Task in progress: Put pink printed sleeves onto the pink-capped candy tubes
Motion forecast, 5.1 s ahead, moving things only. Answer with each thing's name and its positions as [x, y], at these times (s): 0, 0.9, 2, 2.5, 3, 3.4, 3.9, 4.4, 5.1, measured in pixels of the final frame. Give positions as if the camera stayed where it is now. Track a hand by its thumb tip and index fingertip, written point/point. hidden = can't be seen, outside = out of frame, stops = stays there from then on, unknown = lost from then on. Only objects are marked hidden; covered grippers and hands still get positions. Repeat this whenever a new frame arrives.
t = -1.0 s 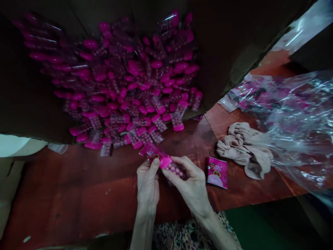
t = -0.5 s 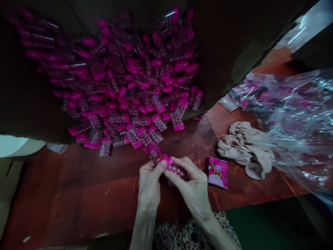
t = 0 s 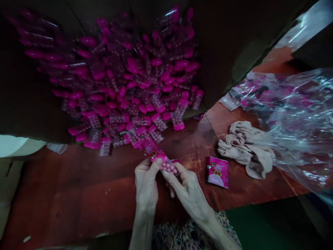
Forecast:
pink-capped candy tube: [168, 165] [165, 165] [166, 164] [165, 166] [164, 163] [160, 168] [92, 204] hidden hidden
pink printed sleeve: [153, 151] [150, 152] [154, 151] [155, 155] [160, 158] [156, 164] [87, 203] hidden hidden
left hand: [161, 158]/[162, 159] [159, 158]/[165, 157] [156, 160]/[168, 158] [159, 161]/[169, 158] [165, 163]/[178, 162] [161, 172]/[172, 175] [92, 214]/[107, 205] [102, 215]/[114, 198] [144, 194]/[147, 188]
right hand: [165, 171]/[165, 177] [164, 169]/[167, 179] [164, 170]/[166, 179] [163, 171]/[160, 172] [165, 169]/[164, 177] [160, 178]/[158, 181] [205, 168]/[206, 161] unknown

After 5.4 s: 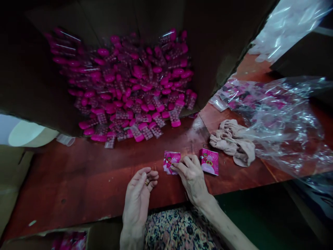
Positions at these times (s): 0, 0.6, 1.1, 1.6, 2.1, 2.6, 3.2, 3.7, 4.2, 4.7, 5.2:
pink-capped candy tube: [175, 119] [175, 119] [175, 119] [175, 119] [171, 143] [167, 143] [158, 164] [158, 166] [158, 165] [161, 164] [163, 161]
pink printed sleeve: [172, 161] [163, 170] [155, 170] [152, 166] [149, 167] [142, 163] [141, 158] [144, 156] [147, 153] [152, 149] [156, 151]
left hand: [148, 173]/[149, 170] [165, 165]/[164, 162] [160, 165]/[157, 163] [152, 160]/[150, 158] [146, 160]/[144, 158] [139, 158]/[137, 155] [136, 152]/[135, 152] [141, 151]/[144, 154] [148, 152]/[150, 154] [154, 153]/[156, 150] [161, 155]/[163, 153]
right hand: [174, 164]/[172, 168] [168, 175]/[169, 164] [163, 174]/[162, 171] [174, 142]/[170, 138] [176, 146]/[169, 134] [172, 141]/[170, 141] [156, 165]/[158, 175] [157, 164]/[156, 175] [157, 166]/[157, 173] [161, 160]/[159, 169] [163, 160]/[161, 167]

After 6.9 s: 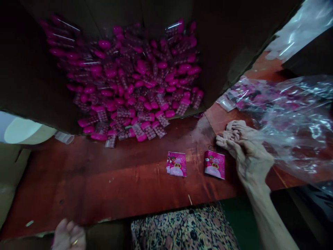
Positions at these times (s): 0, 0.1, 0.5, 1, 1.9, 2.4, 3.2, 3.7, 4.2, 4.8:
pink-capped candy tube: [159, 129] [159, 129] [159, 129] [159, 129] [159, 129] [159, 129] [161, 154] [153, 162] [151, 167] [155, 167]
pink printed sleeve: [177, 164] [177, 164] [177, 164] [177, 166] [157, 184] [137, 175] [126, 165] [128, 161] [130, 159] [134, 155]
right hand: [233, 141]/[231, 144] [236, 137]/[233, 145] [194, 164]/[197, 154] [182, 167]/[178, 168] [162, 182]/[163, 195] unknown

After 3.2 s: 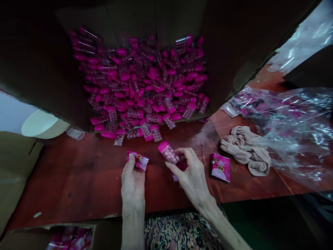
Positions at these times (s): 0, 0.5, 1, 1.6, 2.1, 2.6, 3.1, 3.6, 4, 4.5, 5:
pink-capped candy tube: [169, 153] [162, 159] [160, 164] [163, 164] [164, 165] [165, 163] [168, 162] [167, 166] [164, 167] [162, 168] hidden
pink printed sleeve: [137, 160] [138, 158] [141, 155] [146, 151] [149, 152] [151, 152] [160, 154] [163, 157] [159, 161] [156, 168] hidden
left hand: [133, 155]/[133, 156] [132, 151]/[137, 147] [137, 150]/[141, 152] [152, 151]/[152, 151] [156, 151]/[157, 152] [159, 155]/[160, 152] [165, 158]/[165, 158] [169, 165]/[170, 163] [166, 167]/[168, 167] [163, 171]/[164, 169] unknown
right hand: [171, 159]/[174, 153] [165, 167]/[167, 160] [164, 172]/[163, 166] [167, 171]/[166, 165] [169, 172]/[168, 166] [169, 170]/[170, 163] [169, 167]/[168, 160] [164, 173]/[168, 160] [163, 174]/[166, 164] [171, 172]/[172, 160] [248, 146]/[248, 148]

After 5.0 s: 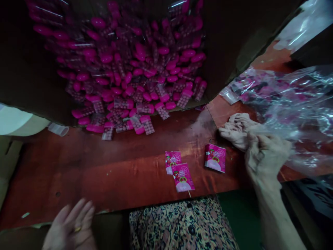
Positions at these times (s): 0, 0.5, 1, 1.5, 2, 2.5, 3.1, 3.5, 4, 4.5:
pink-capped candy tube: [147, 124] [147, 124] [147, 124] [147, 124] [147, 124] [147, 124] [147, 124] [147, 124] [146, 123] [154, 147]
pink printed sleeve: [183, 177] [180, 165] [173, 150] [166, 154] [163, 156] [172, 153] [156, 160] [148, 157] [129, 155] [125, 152]
right hand: [248, 135]/[246, 138] [181, 168]/[180, 165] [181, 154]/[176, 153] [174, 161]/[174, 162] [191, 154]/[183, 150] [180, 157]/[181, 167] [162, 163]/[164, 177] [154, 156]/[158, 172] [148, 129]/[152, 130] [150, 150]/[153, 148]

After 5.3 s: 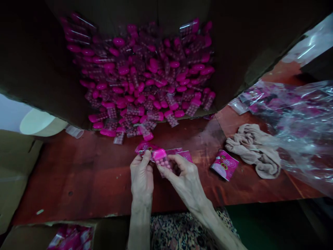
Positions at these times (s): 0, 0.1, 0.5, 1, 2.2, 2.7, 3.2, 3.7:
pink-capped candy tube: [162, 161] [163, 162] [165, 164] [167, 165] [169, 163] [170, 163] [161, 172] hidden
pink printed sleeve: [145, 149] [147, 149] [150, 146] [153, 147] [159, 153] [166, 158] [157, 167] hidden
left hand: [149, 149]/[148, 151] [152, 150]/[150, 152] [156, 150]/[155, 150] [157, 152]/[162, 153] [169, 160]/[168, 161] [174, 164]/[174, 167] [157, 173]/[158, 175] [78, 212]/[95, 204]
right hand: [161, 165]/[162, 161] [161, 164]/[162, 161] [164, 166]/[162, 162] [167, 167]/[163, 160] [167, 172]/[170, 165] [168, 173]/[179, 174] [175, 172]/[181, 174] [257, 144]/[258, 151]

